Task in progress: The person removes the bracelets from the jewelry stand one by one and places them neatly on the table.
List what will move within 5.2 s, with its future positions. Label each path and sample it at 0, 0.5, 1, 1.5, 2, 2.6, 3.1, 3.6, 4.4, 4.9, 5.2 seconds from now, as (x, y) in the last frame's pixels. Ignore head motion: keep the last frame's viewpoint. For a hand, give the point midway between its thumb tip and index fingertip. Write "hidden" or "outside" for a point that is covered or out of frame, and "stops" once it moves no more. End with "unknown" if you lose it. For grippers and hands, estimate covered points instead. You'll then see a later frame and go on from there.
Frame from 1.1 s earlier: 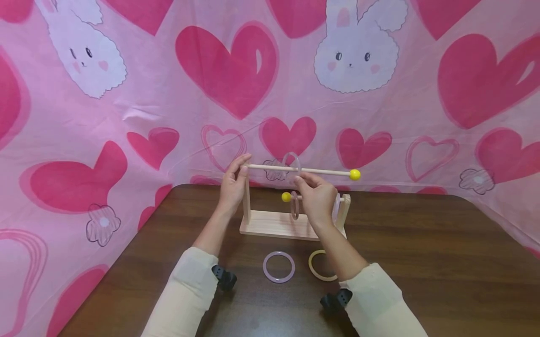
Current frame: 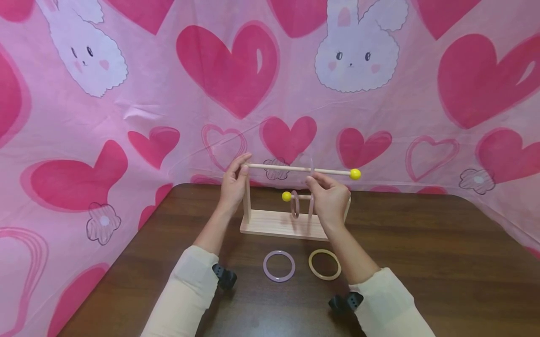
translucent pale pink bracelet: (311, 170) (322, 173) (330, 175) (340, 175) (345, 170) (353, 171) (361, 173) (366, 182) (377, 192) (382, 206) (381, 217)
right hand: (309, 175) (319, 176) (328, 177) (338, 179) (346, 178) (359, 175) (369, 178) (378, 186) (393, 194) (397, 206) (393, 217)

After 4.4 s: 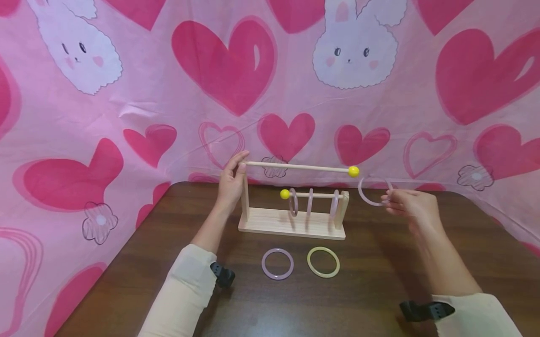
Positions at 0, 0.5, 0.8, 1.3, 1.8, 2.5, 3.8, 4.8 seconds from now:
translucent pale pink bracelet: (375, 190) (380, 204) (379, 215) (375, 239) (370, 258) (366, 269) stops
right hand: (392, 192) (396, 204) (392, 214) (389, 236) (381, 251) (377, 261) (360, 249) (315, 219)

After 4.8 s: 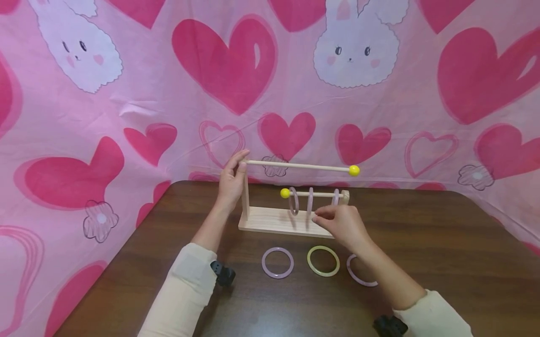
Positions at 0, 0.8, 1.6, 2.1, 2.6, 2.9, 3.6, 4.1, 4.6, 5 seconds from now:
translucent mauve bracelet: (294, 201) (294, 201) (293, 201) (290, 200) (285, 197) (285, 197) (294, 196) (310, 196) (325, 196) (333, 197)
right hand: (315, 218) (297, 205) (296, 205) (296, 202) (296, 198) (298, 198) (309, 197) (324, 197) (340, 198) (349, 200)

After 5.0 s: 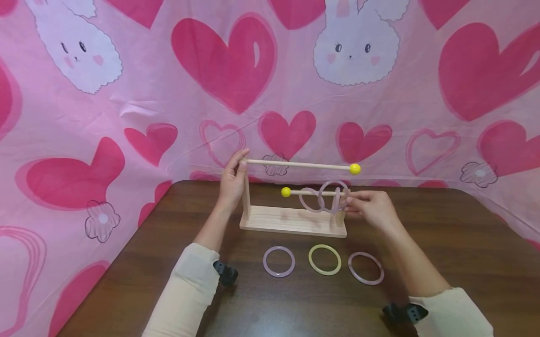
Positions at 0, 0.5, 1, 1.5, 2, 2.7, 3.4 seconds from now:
translucent mauve bracelet: (334, 196) (342, 197) (352, 200) (361, 203) (369, 205) (378, 212) (396, 218)
right hand: (350, 199) (358, 200) (368, 203) (376, 204) (383, 207) (394, 214) (414, 222)

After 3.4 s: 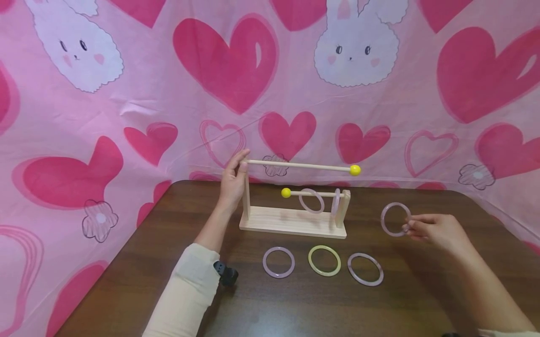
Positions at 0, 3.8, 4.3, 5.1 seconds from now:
translucent mauve bracelet: (396, 219) (411, 267) stops
right hand: (413, 223) (431, 260) (410, 237) (382, 204)

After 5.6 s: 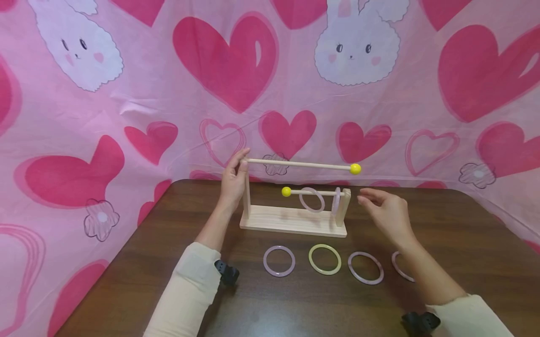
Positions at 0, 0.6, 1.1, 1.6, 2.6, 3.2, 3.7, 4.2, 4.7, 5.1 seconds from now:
milky pink bracelet: (312, 199) (312, 199) (312, 199) (311, 199) (307, 196) (302, 194) (297, 194) stops
right hand: (363, 195) (338, 193) (324, 200) (321, 202) (318, 197) (314, 195) (308, 194) stops

